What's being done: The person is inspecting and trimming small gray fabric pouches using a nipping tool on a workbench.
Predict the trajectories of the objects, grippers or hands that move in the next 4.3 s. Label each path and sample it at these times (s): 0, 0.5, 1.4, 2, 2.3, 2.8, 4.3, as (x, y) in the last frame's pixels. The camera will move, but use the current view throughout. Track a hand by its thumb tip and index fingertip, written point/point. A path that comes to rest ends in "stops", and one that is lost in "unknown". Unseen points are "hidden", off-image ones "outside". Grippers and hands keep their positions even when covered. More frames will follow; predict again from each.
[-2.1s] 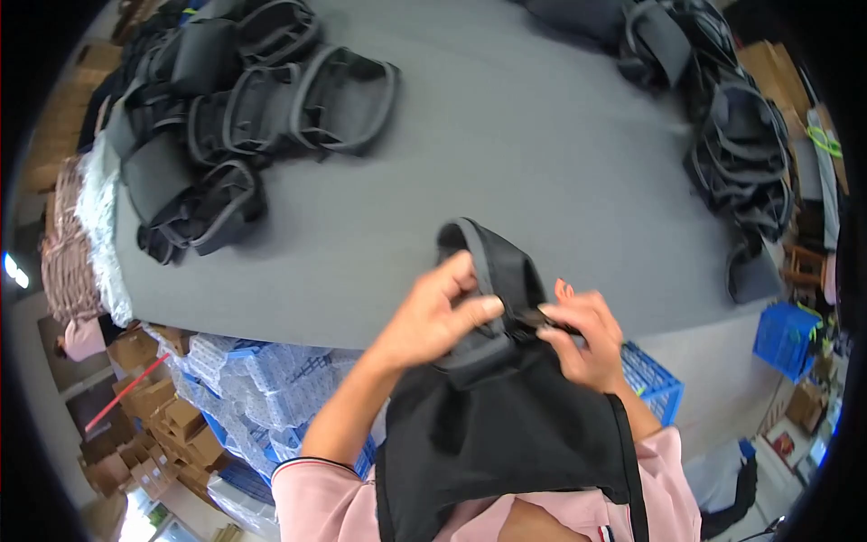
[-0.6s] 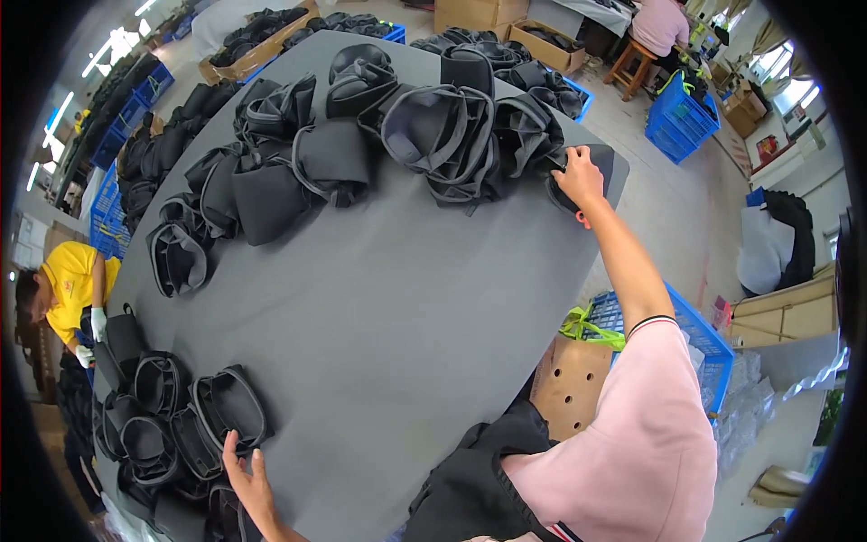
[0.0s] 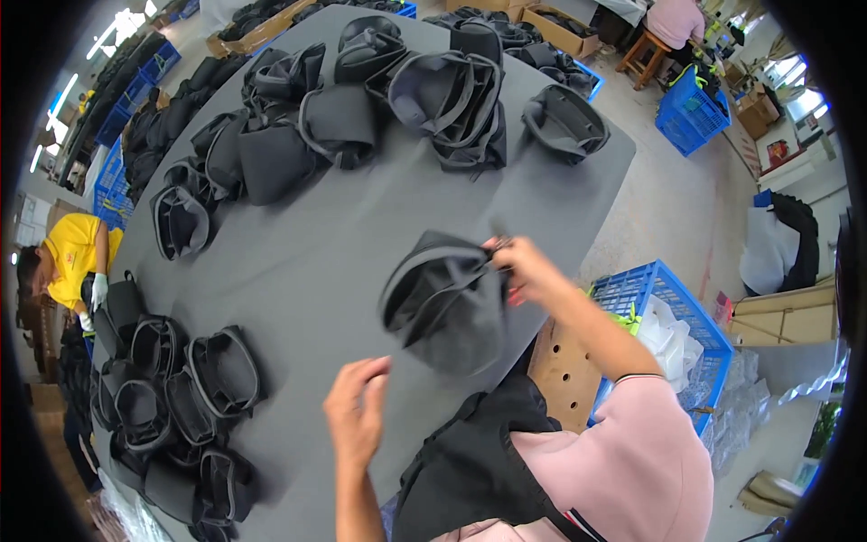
black thread snips with orange cord: (501, 241) (446, 319) (584, 168) (409, 358) (391, 379) (403, 386) (387, 386)
gray fabric pouch: (444, 302) (356, 381) (331, 395) (326, 423) (312, 442) (299, 442) (294, 438)
gray fabric pouch: (565, 123) (565, 123) (543, 157) stops
left hand: (382, 379)/(380, 359) (407, 380)/(383, 371) (397, 395)/(372, 386) (400, 405)/(381, 396) (387, 407)/(374, 412) (378, 404)/(363, 404) (372, 398)/(367, 412)
right hand: (489, 260)/(479, 249) (432, 319)/(425, 322) (554, 172)/(557, 158) (400, 371)/(405, 375) (383, 400)/(391, 398) (400, 395)/(390, 382) (396, 389)/(385, 381)

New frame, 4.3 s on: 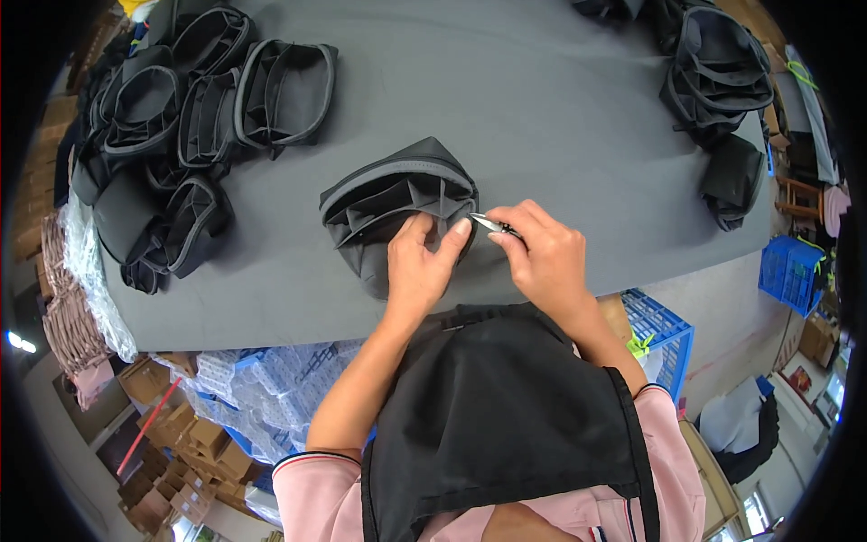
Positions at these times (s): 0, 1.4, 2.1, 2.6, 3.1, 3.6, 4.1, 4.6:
black thread snips with orange cord: (496, 226) (492, 244) (528, 282) (512, 283) (524, 281) (518, 273) (501, 244) (505, 197)
gray fabric pouch: (400, 214) (412, 220) (422, 244) (423, 243) (435, 261) (439, 262) (426, 215) (418, 243)
left hand: (462, 226)/(434, 236) (450, 283)/(437, 237) (482, 291)/(483, 271) (484, 294)/(481, 273) (466, 275)/(464, 280) (466, 284)/(467, 285) (418, 191)/(427, 183) (479, 210)/(462, 219)
right hand: (500, 237)/(500, 219) (470, 250)/(469, 237) (521, 289)/(526, 263) (519, 290)/(518, 274) (521, 289)/(516, 271) (512, 283)/(508, 262) (471, 245)/(495, 222) (485, 208)/(490, 223)

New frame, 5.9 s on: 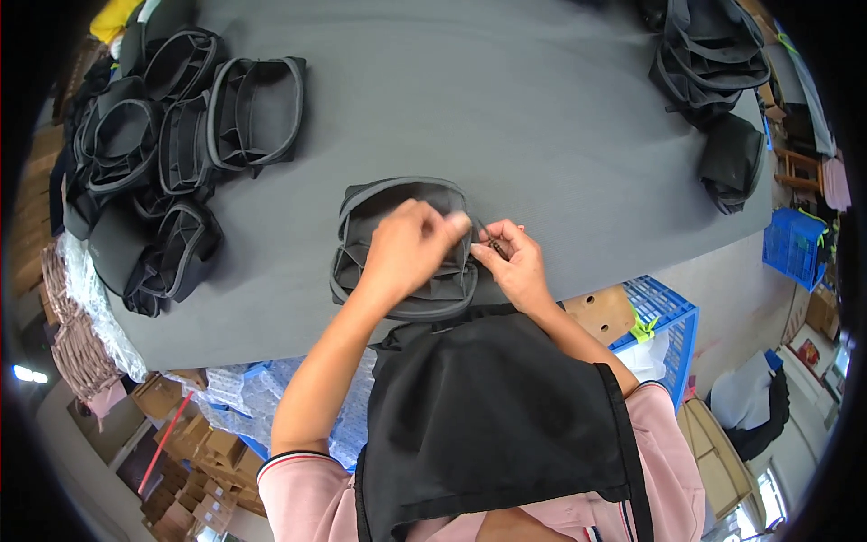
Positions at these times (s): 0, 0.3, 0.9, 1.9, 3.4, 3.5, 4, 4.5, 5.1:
black thread snips with orange cord: (494, 245) (476, 222) (488, 236) (463, 249) (476, 206) (474, 203) (505, 217) (493, 268) (504, 296)
gray fabric pouch: (405, 248) (389, 257) (393, 261) (392, 264) (400, 261) (400, 263) (404, 266) (418, 289) (414, 290)
left hand: (470, 232)/(437, 237) (441, 255)/(423, 242) (433, 245)/(424, 244) (441, 241)/(432, 240) (461, 281)/(449, 264) (466, 281)/(446, 259) (463, 279)/(455, 256) (474, 296)/(476, 268) (458, 269)/(465, 248)
right hand: (474, 245)/(482, 237) (457, 237)/(461, 239) (464, 243)/(465, 243) (487, 258)/(474, 245) (456, 237)/(469, 207) (460, 235)/(467, 205) (481, 230)/(492, 204) (500, 272)/(499, 256) (505, 301)/(503, 283)

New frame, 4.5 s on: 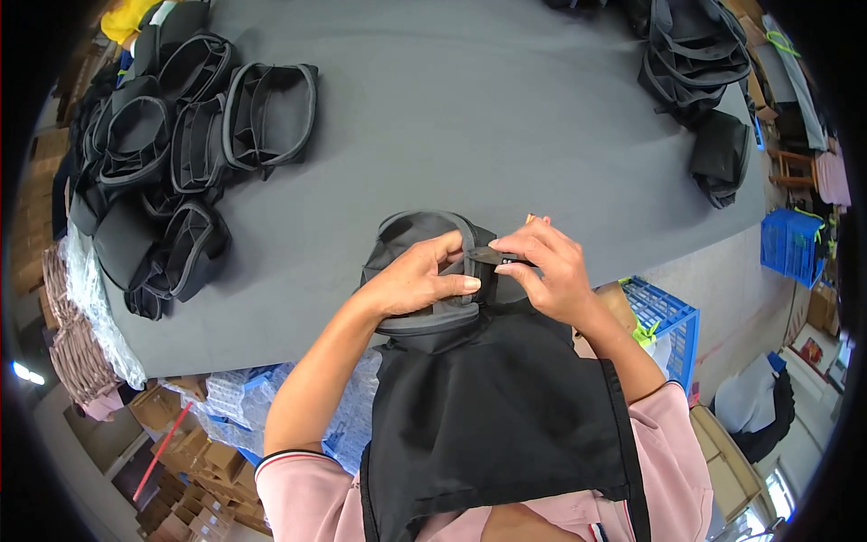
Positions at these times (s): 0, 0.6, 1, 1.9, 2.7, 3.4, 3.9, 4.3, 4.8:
black thread snips with orange cord: (497, 257) (508, 285) (494, 293) (491, 303) (732, 171) (591, 270) (548, 231) (522, 224) (508, 230)
gray fabric pouch: (425, 276) (423, 277) (425, 281) (433, 220) (193, 203) (204, 204) stops
gray fabric pouch: (719, 157) (719, 157) (719, 157) (719, 157) (729, 147) (621, 205) (443, 217) (413, 205) (417, 208)
left hand: (479, 286)/(480, 261) (463, 259)/(469, 241) (459, 258)/(465, 240) (424, 242)/(437, 252) (223, 242)/(190, 214) (336, 194)/(342, 167) (491, 273)/(471, 251) (459, 226)/(452, 221) (469, 228)/(458, 224)
right hand: (503, 262)/(503, 245) (510, 291)/(507, 271) (498, 300)/(497, 281) (501, 308)/(498, 295) (722, 159)/(723, 160) (597, 262)/(598, 247) (525, 236)/(526, 235) (489, 238)/(493, 221) (521, 244)/(522, 223)

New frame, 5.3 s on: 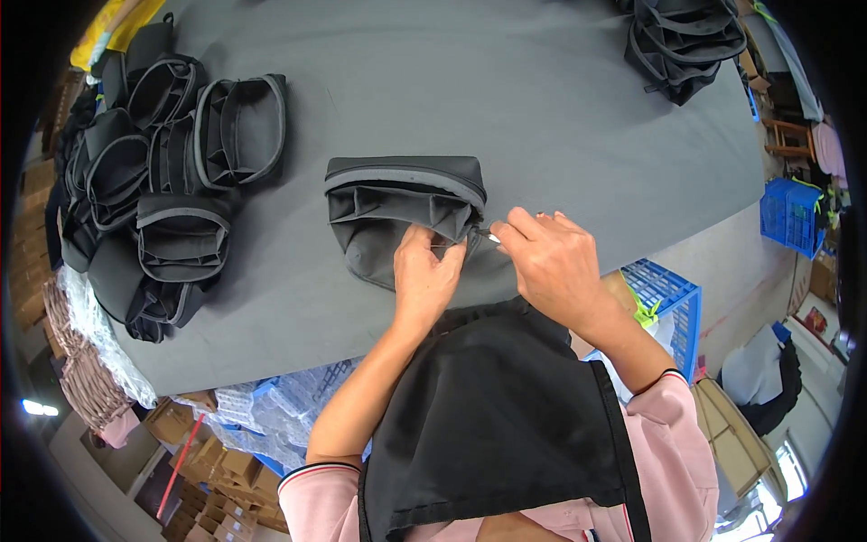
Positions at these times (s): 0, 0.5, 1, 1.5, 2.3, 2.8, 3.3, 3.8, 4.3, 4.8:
black thread snips with orange cord: (490, 236) (500, 239) (483, 256) (477, 255) (481, 240) (491, 288) (498, 283) (486, 282) (498, 264) (484, 236)
gray fabric pouch: (405, 218) (395, 205) (397, 208) (396, 205) (410, 290) (416, 298) (421, 309) (423, 315) (385, 306) (391, 257)
left hand: (458, 243)/(446, 235) (450, 214)/(446, 218) (469, 211)/(452, 217) (470, 210)/(453, 214) (454, 307)/(453, 294) (477, 311)/(457, 285) (451, 305)/(453, 308) (454, 319)/(461, 301) (389, 238)/(412, 236) (442, 233)/(441, 229)
right hand: (511, 247)/(507, 232) (504, 250)/(503, 231) (492, 266)/(488, 244) (492, 266)/(486, 246) (477, 265)/(475, 248) (500, 297)/(495, 275) (499, 298)/(491, 282) (496, 291)/(480, 273) (478, 282)/(481, 250) (460, 229)/(480, 218)

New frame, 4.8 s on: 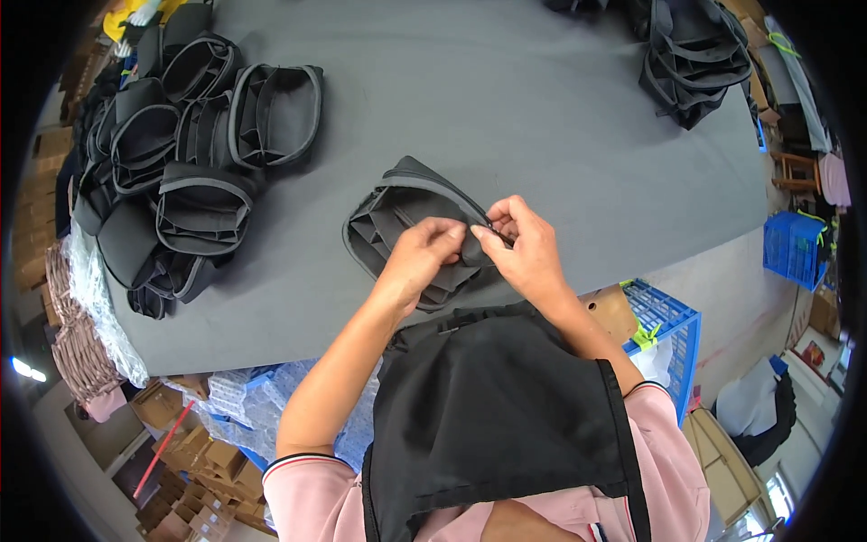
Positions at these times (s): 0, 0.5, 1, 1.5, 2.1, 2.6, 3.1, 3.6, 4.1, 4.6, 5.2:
black thread snips with orange cord: (499, 234) (525, 210) (494, 247) (505, 252) (479, 222) (493, 249) (478, 248) (509, 219) (449, 217) (437, 229) (491, 243)
gray fabric pouch: (417, 233) (410, 253) (413, 254) (413, 252) (403, 252) (404, 250) (405, 251) (405, 254) (400, 275) (399, 279) (409, 273)
left hand: (460, 229)/(458, 227) (459, 221)/(442, 227) (459, 217)/(443, 223) (459, 214)/(441, 231) (444, 256)/(427, 251) (451, 236)/(434, 240) (453, 234)/(437, 237) (455, 245)/(439, 244) (457, 265)/(425, 262) (453, 265)/(433, 259) (458, 259)/(447, 247)
right hand: (477, 226)/(497, 217) (494, 215)/(496, 206) (487, 254)/(488, 236) (483, 256)/(489, 241) (459, 239)/(467, 239) (494, 257)/(493, 237) (490, 257)/(484, 238) (488, 238)/(499, 221) (442, 223)/(453, 214) (436, 240)/(445, 228) (484, 249)/(488, 230)

